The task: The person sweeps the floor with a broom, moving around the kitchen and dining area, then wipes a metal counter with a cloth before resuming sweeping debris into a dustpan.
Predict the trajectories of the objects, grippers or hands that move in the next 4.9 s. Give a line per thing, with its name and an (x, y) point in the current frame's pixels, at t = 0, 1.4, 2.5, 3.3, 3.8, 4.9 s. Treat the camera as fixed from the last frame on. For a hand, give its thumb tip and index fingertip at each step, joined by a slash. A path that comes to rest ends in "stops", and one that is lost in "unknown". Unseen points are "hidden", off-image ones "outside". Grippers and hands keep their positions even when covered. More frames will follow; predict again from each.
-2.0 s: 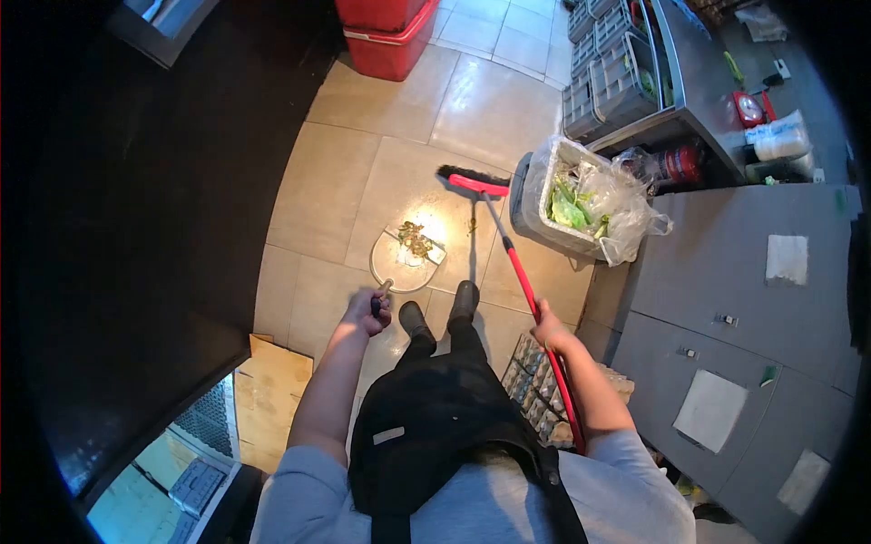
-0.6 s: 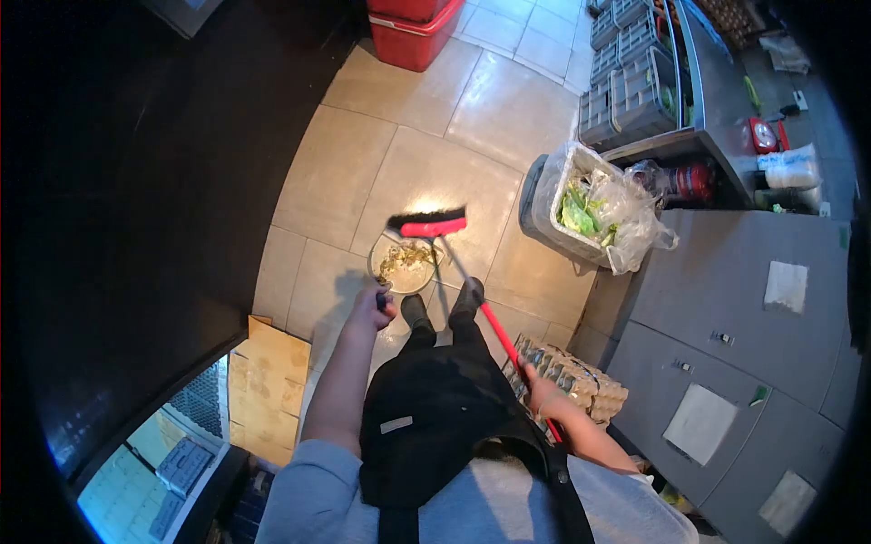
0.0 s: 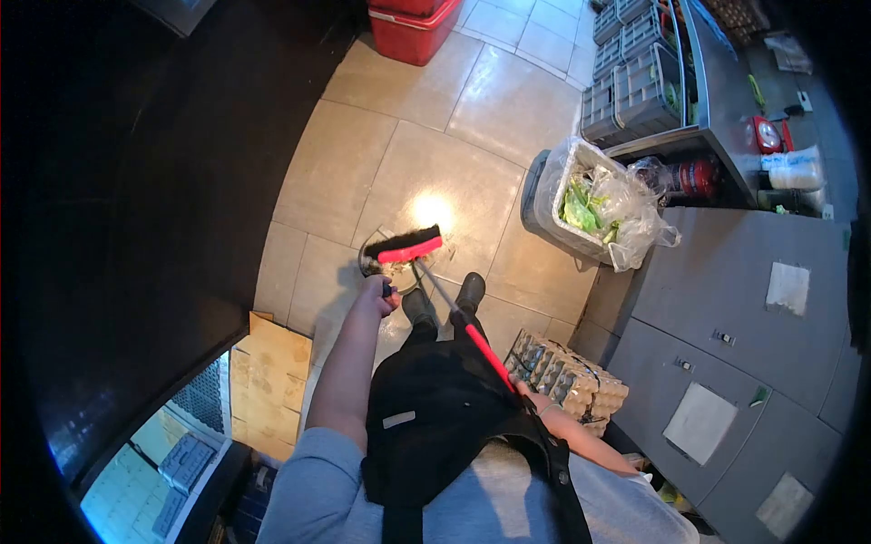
red broom with black bristles: (459, 314) (429, 357) (419, 375) (443, 384) (407, 422) (371, 378)
long-handled gray dustpan: (389, 261) (380, 301) (351, 325) (349, 348) (359, 363) (301, 376)
left hand: (388, 278)/(388, 282) (384, 315)/(380, 316) (320, 334)/(319, 333) (319, 377)/(319, 379) (359, 378)/(357, 378) (295, 394)/(295, 395)
right hand: (520, 407)/(513, 375) (452, 442)/(456, 411) (451, 468)/(452, 433) (466, 467)/(475, 438) (421, 495)/(429, 468) (415, 461)/(413, 430)

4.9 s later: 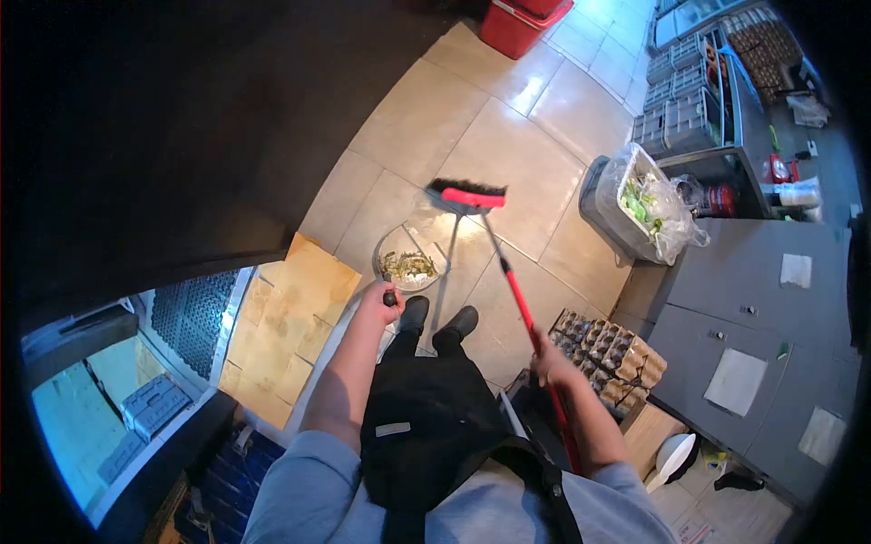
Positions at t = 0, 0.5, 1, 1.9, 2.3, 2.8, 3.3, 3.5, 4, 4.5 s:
red broom with black bristles: (505, 265) (459, 311) (484, 178) (448, 156) (424, 150) (427, 132) (386, 150) (398, 187) (485, 251) (507, 315)
long-handled gray dustpan: (408, 261) (386, 255) (399, 222) (376, 203) (372, 196) (397, 203) (415, 251) (424, 276) (436, 316) (451, 358)
left hand: (392, 284)/(390, 285) (389, 266)/(387, 268) (400, 255)/(397, 258) (374, 239)/(376, 242) (375, 242)/(379, 244) (413, 248)/(417, 251) (458, 311)/(464, 311) (458, 317)/(461, 318) (468, 341)/(472, 343) (473, 353)/(476, 355)
right hand: (537, 366)/(537, 331) (519, 394)/(512, 355) (528, 249)/(520, 218) (511, 213)/(501, 190) (535, 187)/(506, 163) (522, 129)/(491, 119) (480, 146)/(443, 132) (481, 180)/(448, 169) (602, 236)/(562, 219) (598, 295)/(555, 281)

